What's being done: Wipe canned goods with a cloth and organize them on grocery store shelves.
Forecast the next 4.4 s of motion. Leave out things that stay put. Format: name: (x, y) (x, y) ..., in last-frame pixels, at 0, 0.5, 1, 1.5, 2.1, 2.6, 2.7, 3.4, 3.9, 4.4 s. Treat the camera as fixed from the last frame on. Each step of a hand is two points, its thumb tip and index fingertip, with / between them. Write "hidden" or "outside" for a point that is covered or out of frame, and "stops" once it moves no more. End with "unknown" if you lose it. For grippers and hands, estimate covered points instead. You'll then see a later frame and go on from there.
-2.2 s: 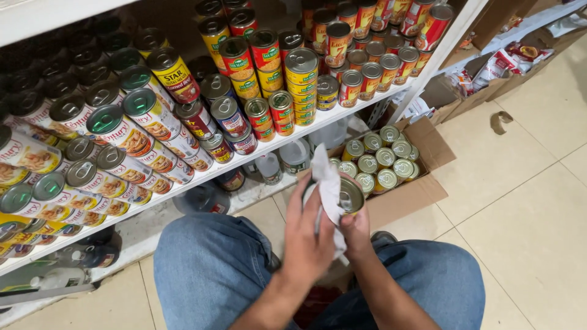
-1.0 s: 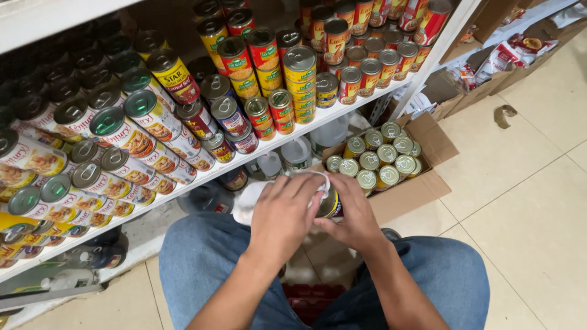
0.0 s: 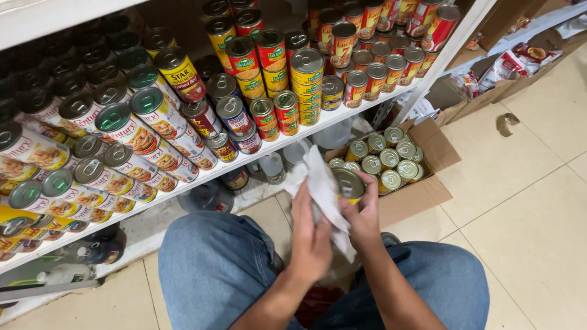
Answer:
white cloth: (322, 194) (317, 204) (340, 181) (352, 181) (350, 185) (342, 188) (337, 193) (337, 188) (343, 195) (336, 203)
yellow corned beef can: (347, 188) (337, 209) (357, 193) (368, 194) (369, 186) (364, 188) (366, 186) (357, 181) stops
left hand: (320, 211)/(311, 180) (324, 200)/(326, 187) (337, 198)/(328, 165) (351, 210)/(343, 177) (353, 213)/(341, 180) (344, 202)/(334, 174) (342, 213)/(329, 186) (336, 210)/(340, 193) (343, 218)/(347, 199) (336, 223)/(332, 199)
right hand: (340, 199)/(355, 172) (346, 209)/(335, 180) (361, 202)/(352, 177) (380, 186)/(366, 166) (389, 184)/(360, 164) (397, 181)/(373, 165) (398, 176)/(366, 166) (386, 174)/(357, 168) (383, 179)/(355, 170) (390, 176)/(361, 164)

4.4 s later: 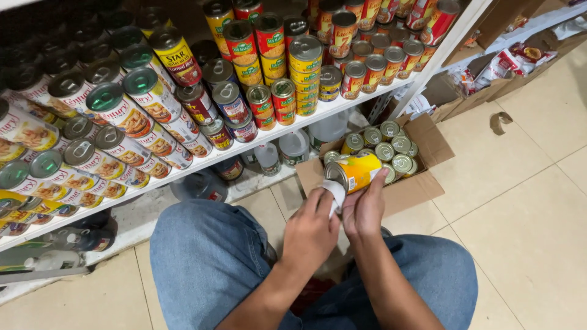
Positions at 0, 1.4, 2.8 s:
white cloth: (334, 194) (310, 196) (309, 211)
yellow corned beef can: (353, 173) (331, 208) (337, 177)
left hand: (333, 215)/(330, 190) (318, 197)/(321, 182) (300, 191)/(305, 178)
right hand: (388, 170)/(359, 158) (357, 200)/(339, 177) (340, 176)/(341, 168)

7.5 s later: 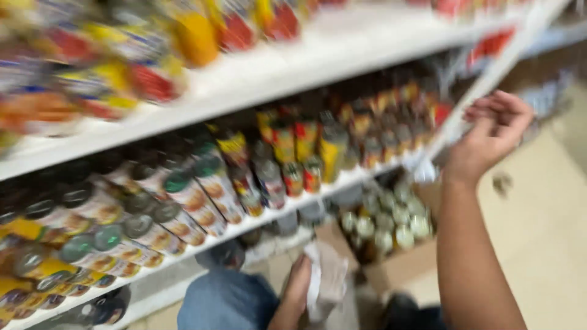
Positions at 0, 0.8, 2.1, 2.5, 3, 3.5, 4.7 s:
white cloth: (325, 278) (343, 289) (312, 256) (341, 243) (365, 228) (362, 210) (375, 226)
yellow corned beef can: hidden (382, 249) (333, 260) (349, 224) (391, 220) (381, 234) (402, 240)
left hand: (310, 257)/(322, 253) (330, 263)/(339, 265) (313, 256)/(320, 245) (342, 263)/(330, 235) (374, 236)/(364, 206) (363, 222)/(356, 199) (390, 250)/(375, 208)
right hand: (486, 115)/(498, 103) (367, 256)/(393, 260) (323, 274)/(337, 249) (357, 231)/(343, 222) (402, 234)/(386, 210) (402, 238)/(390, 214) (419, 254)/(405, 223)

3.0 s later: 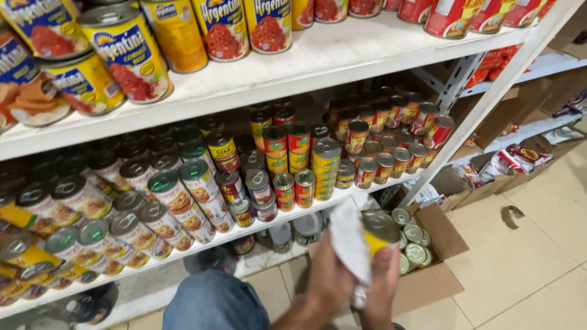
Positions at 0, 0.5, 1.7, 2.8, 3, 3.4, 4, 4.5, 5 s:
white cloth: (349, 243) (348, 224) (357, 240) (382, 245) (370, 249) (376, 242) (363, 244) (426, 261) (464, 236)
yellow corned beef can: (378, 237) (368, 252) (388, 258) (406, 246) (398, 253) (395, 243) (388, 258) (431, 303) (445, 272)
left hand: (358, 252)/(349, 221) (348, 238)/(342, 213) (371, 266)/(358, 222) (388, 276)/(373, 229) (368, 267)/(366, 229) (373, 265)/(369, 226) (365, 260)/(371, 230) (415, 278)/(422, 258) (474, 287)/(459, 263)
right hand: (387, 251)/(373, 226) (389, 256)/(379, 230) (404, 273)/(392, 240) (396, 266)/(407, 238) (412, 271)/(401, 238) (398, 261)/(411, 239) (378, 268)/(402, 243) (453, 315)/(452, 291) (463, 286)/(459, 274)

